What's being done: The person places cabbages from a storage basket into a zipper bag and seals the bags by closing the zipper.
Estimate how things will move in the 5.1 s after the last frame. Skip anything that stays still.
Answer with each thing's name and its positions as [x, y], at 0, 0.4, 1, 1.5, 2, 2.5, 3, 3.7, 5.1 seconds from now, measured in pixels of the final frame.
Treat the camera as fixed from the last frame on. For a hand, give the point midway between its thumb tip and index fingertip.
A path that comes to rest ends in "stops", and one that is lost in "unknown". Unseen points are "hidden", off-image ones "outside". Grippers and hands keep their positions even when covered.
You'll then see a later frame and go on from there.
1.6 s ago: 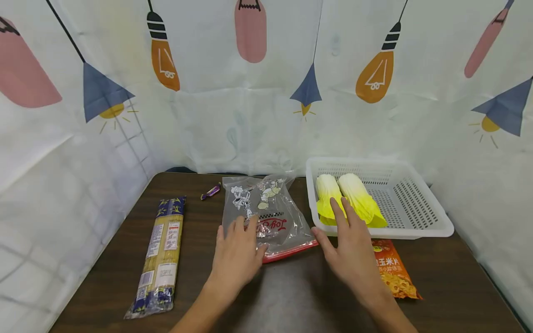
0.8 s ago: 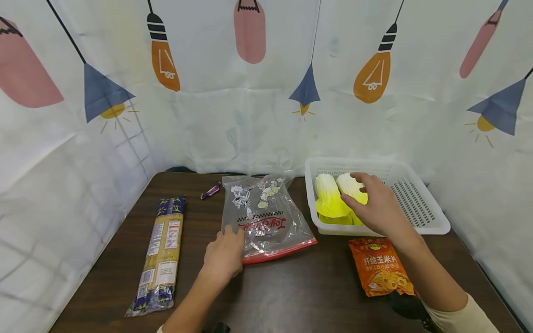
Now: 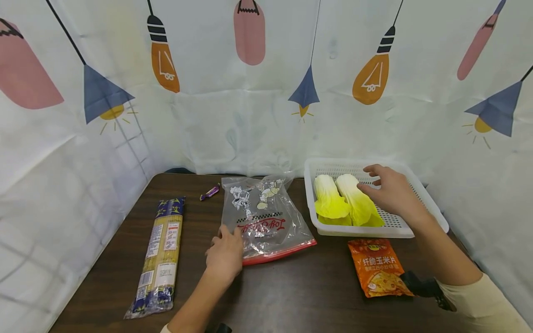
clear zipper bag with red seal: [264, 218] [264, 218] [264, 215] [262, 213] [257, 204] [257, 197] stops
yellow and white napa cabbage: [358, 201] [358, 201] [358, 201] [358, 201] [358, 201] [358, 201] [357, 203] [356, 202] [368, 179]
left hand: [226, 251] [226, 252] [225, 252] [223, 244] [206, 215] [211, 203] [214, 198] stops
right hand: [356, 179] [357, 179] [355, 179] [354, 178] [353, 183] [351, 185] [348, 191] [346, 189] [364, 166]

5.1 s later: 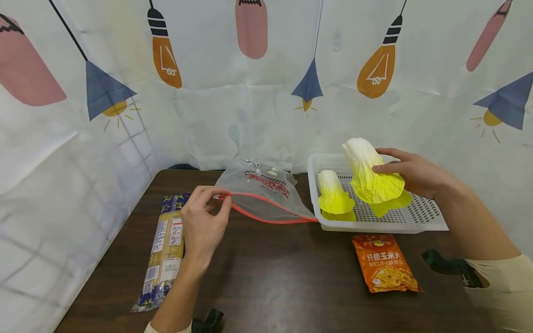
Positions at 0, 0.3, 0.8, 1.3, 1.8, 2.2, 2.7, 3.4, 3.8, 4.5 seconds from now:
clear zipper bag with red seal: [261, 191] [261, 191] [259, 190] [259, 189] [255, 186] [252, 185] [249, 185] [248, 187] [247, 187] [251, 189]
yellow and white napa cabbage: [373, 176] [353, 193] [315, 252] [294, 262] [294, 251] [293, 240] [290, 239] [288, 244] [283, 248] [281, 230]
left hand: [220, 195] [220, 195] [220, 195] [219, 197] [220, 199] [223, 199] [227, 198] [230, 198] [231, 198] [238, 203]
right hand: [369, 161] [349, 177] [304, 229] [284, 240] [284, 231] [286, 224] [283, 223] [280, 227] [275, 232] [281, 228]

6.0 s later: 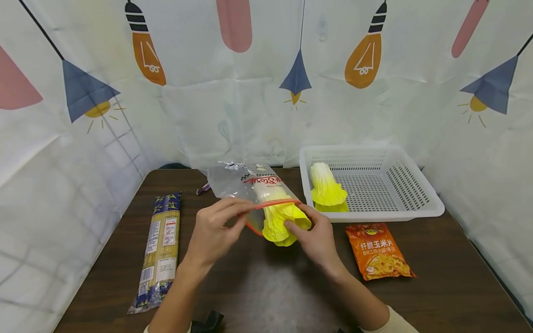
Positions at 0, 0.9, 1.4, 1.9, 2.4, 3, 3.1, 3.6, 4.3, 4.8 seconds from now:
yellow and white napa cabbage: [277, 211] [279, 209] [274, 209] [276, 211] [273, 214] [269, 217] [267, 218] [258, 221] stops
right hand: [282, 213] [283, 215] [279, 217] [279, 221] [278, 222] [278, 226] [279, 226] [278, 228] [286, 221] [311, 203]

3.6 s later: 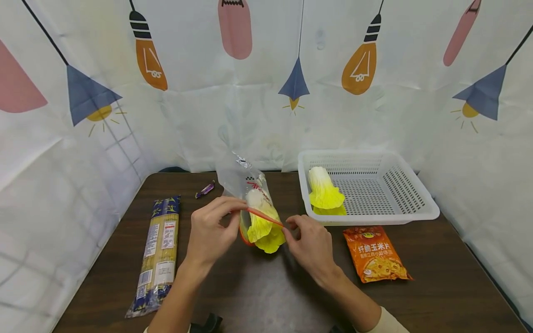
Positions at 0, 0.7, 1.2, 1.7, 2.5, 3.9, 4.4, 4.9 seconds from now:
right hand: [276, 230] [285, 223] [309, 205] [323, 178] [320, 178] [306, 181] [306, 180] [311, 174]

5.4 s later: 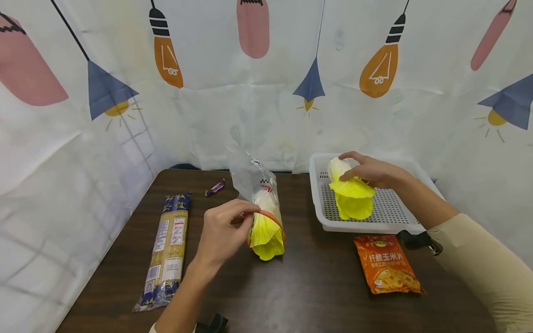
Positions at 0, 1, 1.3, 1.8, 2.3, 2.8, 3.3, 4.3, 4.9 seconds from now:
clear zipper bag with red seal: [257, 199] [258, 198] [258, 197] [258, 197] [257, 192] [257, 193] [254, 191] stops
yellow and white napa cabbage: [351, 189] [352, 196] [344, 212] [325, 237] [311, 268] [301, 280] [292, 266] [285, 244] [286, 242]
right hand: [333, 168] [341, 170] [333, 185] [313, 208] [290, 240] [274, 253] [276, 238] stops

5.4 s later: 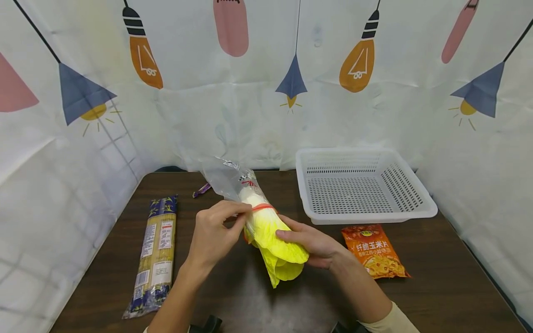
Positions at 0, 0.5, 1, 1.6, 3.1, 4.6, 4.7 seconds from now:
yellow and white napa cabbage: [272, 236] [272, 232] [267, 225] [263, 219] [257, 207] [253, 215] [252, 215]
left hand: [240, 214] [242, 215] [246, 218] [247, 219] [257, 225] [236, 210] [233, 208]
right hand: [262, 226] [260, 229] [261, 236] [263, 226] [273, 218] [266, 230] [265, 229]

